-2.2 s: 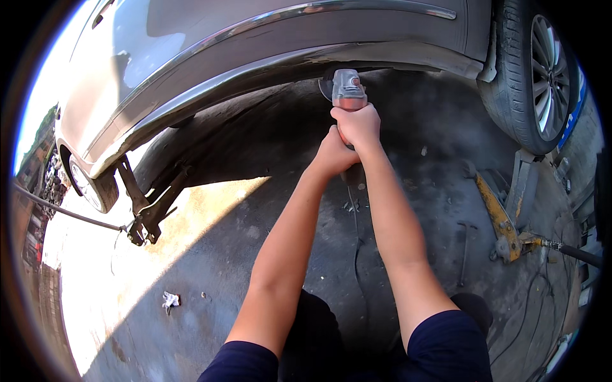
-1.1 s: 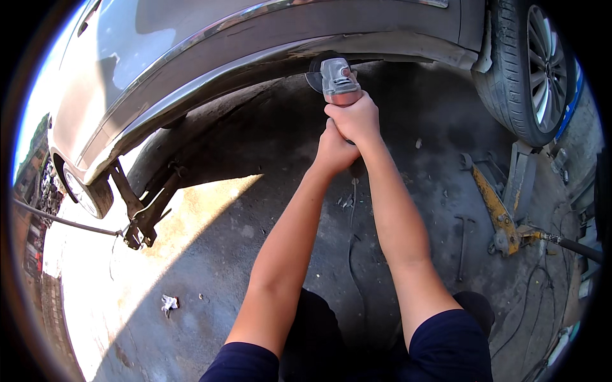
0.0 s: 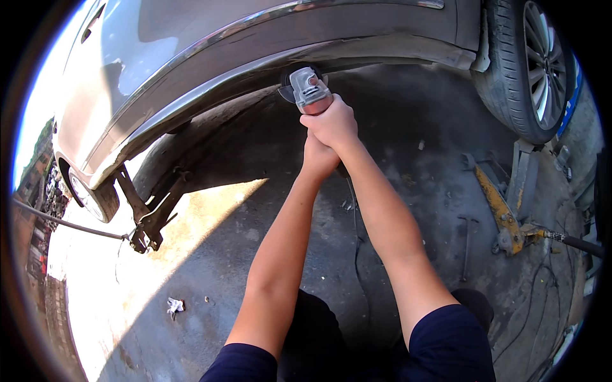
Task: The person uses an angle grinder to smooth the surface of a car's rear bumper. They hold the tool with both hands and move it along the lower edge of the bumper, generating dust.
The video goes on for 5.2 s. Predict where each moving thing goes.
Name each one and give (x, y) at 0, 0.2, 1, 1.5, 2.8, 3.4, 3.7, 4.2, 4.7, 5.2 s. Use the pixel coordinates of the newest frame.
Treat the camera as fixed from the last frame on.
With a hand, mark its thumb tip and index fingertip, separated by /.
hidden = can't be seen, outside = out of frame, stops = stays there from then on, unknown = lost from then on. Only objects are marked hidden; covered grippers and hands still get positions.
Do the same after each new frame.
orange and silver angle grinder: (315, 100) (332, 97) (325, 98) (305, 103) (329, 101) (328, 102) (332, 101) (338, 99) (330, 98) (351, 90)
left hand: (354, 140)/(334, 115) (359, 141)/(339, 117) (357, 141)/(341, 119) (345, 140)/(329, 119) (353, 138)/(326, 118) (352, 138)/(325, 125) (353, 138)/(326, 126) (359, 141)/(335, 122) (374, 137)/(353, 116) (395, 132)/(364, 119)
right hand: (305, 117)/(324, 106) (318, 109)/(339, 102) (312, 113)/(334, 103) (294, 120)/(315, 107) (313, 113)/(328, 101) (314, 113)/(329, 102) (317, 112)/(330, 102) (322, 111)/(339, 103) (320, 115)/(340, 106) (343, 107)/(357, 103)

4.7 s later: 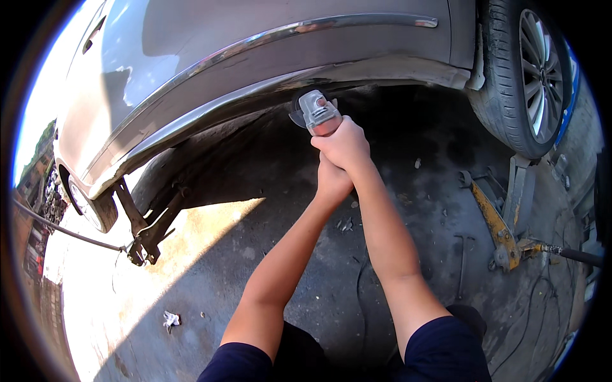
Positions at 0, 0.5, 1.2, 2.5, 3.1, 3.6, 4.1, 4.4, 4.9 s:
orange and silver angle grinder: (325, 122) (346, 113) (355, 111) (347, 121) (333, 140) (326, 138) (328, 124) (328, 127) (337, 125)
left hand: (369, 162)/(349, 139) (390, 157)/(359, 142) (397, 151)/(367, 144) (380, 156)/(353, 147) (382, 170)/(359, 152) (373, 172)/(354, 153) (373, 159)/(347, 140) (370, 161)/(341, 143) (375, 160)/(345, 146)
right hand: (315, 140)/(335, 129) (338, 132)/(353, 127) (345, 131)/(357, 122) (335, 137)/(346, 123) (324, 160)/(344, 144) (319, 156)/(337, 141) (318, 143)/(335, 127) (317, 142)/(335, 128) (323, 140)/(342, 127)

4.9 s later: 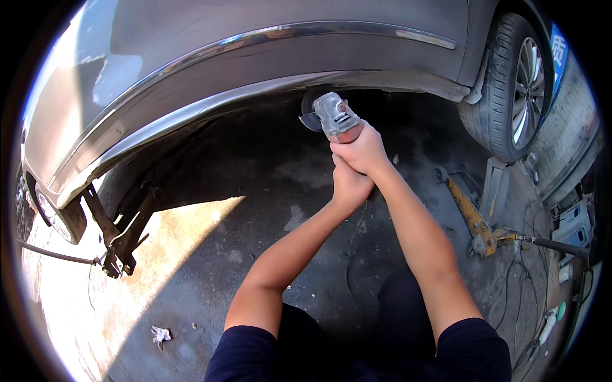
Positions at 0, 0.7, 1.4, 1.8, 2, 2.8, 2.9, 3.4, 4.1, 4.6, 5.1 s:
orange and silver angle grinder: (343, 128) (335, 129) (342, 130) (330, 131) (324, 132) (325, 131) (326, 131) (366, 125) (344, 128) (355, 126) (351, 127)
left hand: (380, 165)/(349, 148) (377, 163)/(345, 145) (380, 166)/(347, 144) (372, 164)/(343, 144) (368, 164)/(339, 143) (369, 165)/(346, 143) (369, 166)/(347, 143) (396, 166)/(367, 144) (385, 163)/(360, 138) stops
right hand: (331, 143)/(346, 129) (327, 145)/(340, 128) (330, 145)/(344, 129) (322, 148)/(336, 131) (318, 149)/(332, 133) (319, 149)/(336, 135) (320, 149)/(337, 135) (353, 139)/(368, 127) (336, 145)/(353, 131) (342, 142)/(359, 129) (341, 143)/(357, 129)

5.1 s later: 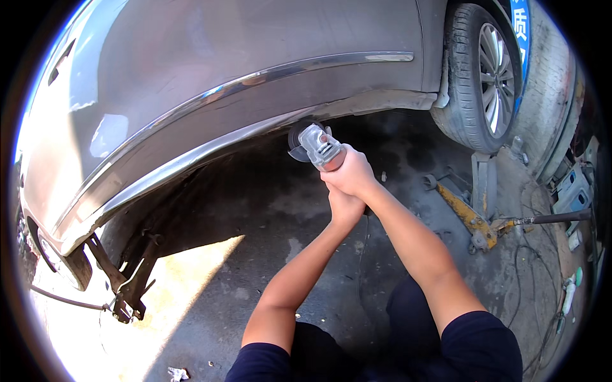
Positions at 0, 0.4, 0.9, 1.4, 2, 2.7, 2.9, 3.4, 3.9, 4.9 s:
left hand: (370, 183)/(341, 165) (370, 182)/(338, 168) (366, 183)/(339, 171) (365, 185)/(331, 171) (365, 185)/(334, 171) (371, 186)/(341, 175) (371, 185)/(341, 174) (368, 184)/(337, 169) (359, 185)/(329, 170) (361, 185)/(329, 171)
right hand: (321, 173)/(334, 156) (323, 171)/(335, 153) (318, 173)/(329, 154) (316, 173)/(328, 155) (318, 173)/(330, 155) (326, 169)/(335, 152) (326, 170)/(336, 152) (321, 172)/(333, 154) (309, 175)/(322, 157) (314, 173)/(326, 155)

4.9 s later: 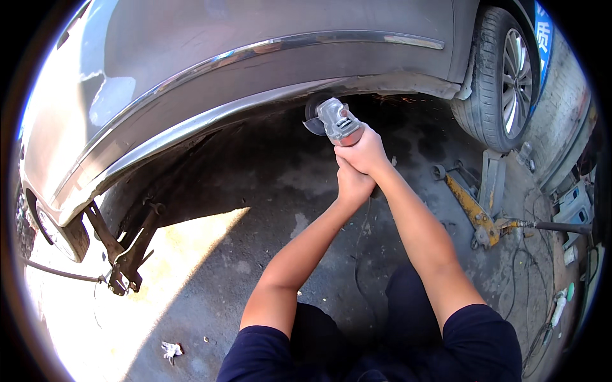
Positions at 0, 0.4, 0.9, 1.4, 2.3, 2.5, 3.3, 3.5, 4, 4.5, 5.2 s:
orange and silver angle grinder: (346, 131) (334, 134) (338, 135) (343, 132) (345, 134) (346, 134) (334, 135) (337, 134) (341, 134) (338, 137) (336, 136)
left hand: (381, 164)/(349, 146) (376, 165)/(351, 146) (375, 166)/(353, 147) (378, 165)/(349, 147) (380, 165)/(352, 147) (380, 164)/(350, 146) (373, 165)/(357, 149) (373, 164)/(354, 149) (380, 167)/(362, 148) (379, 167)/(364, 150) (374, 164)/(359, 148)

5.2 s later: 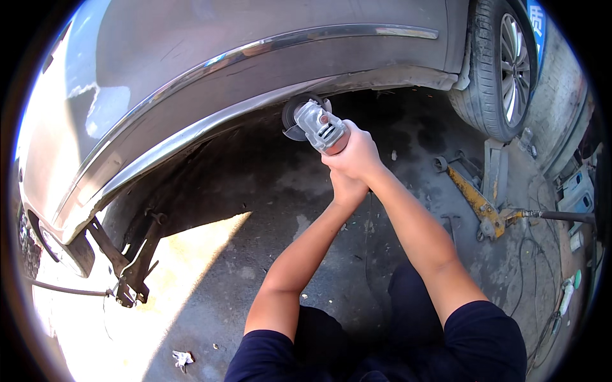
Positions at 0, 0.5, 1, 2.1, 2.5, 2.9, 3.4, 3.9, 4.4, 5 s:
left hand: (371, 164)/(355, 147) (369, 165)/(352, 148) (374, 166)/(358, 148) (370, 164)/(356, 149) (370, 167)/(354, 150) (369, 164)/(354, 150) (369, 168)/(348, 149) (368, 170)/(343, 151) stops

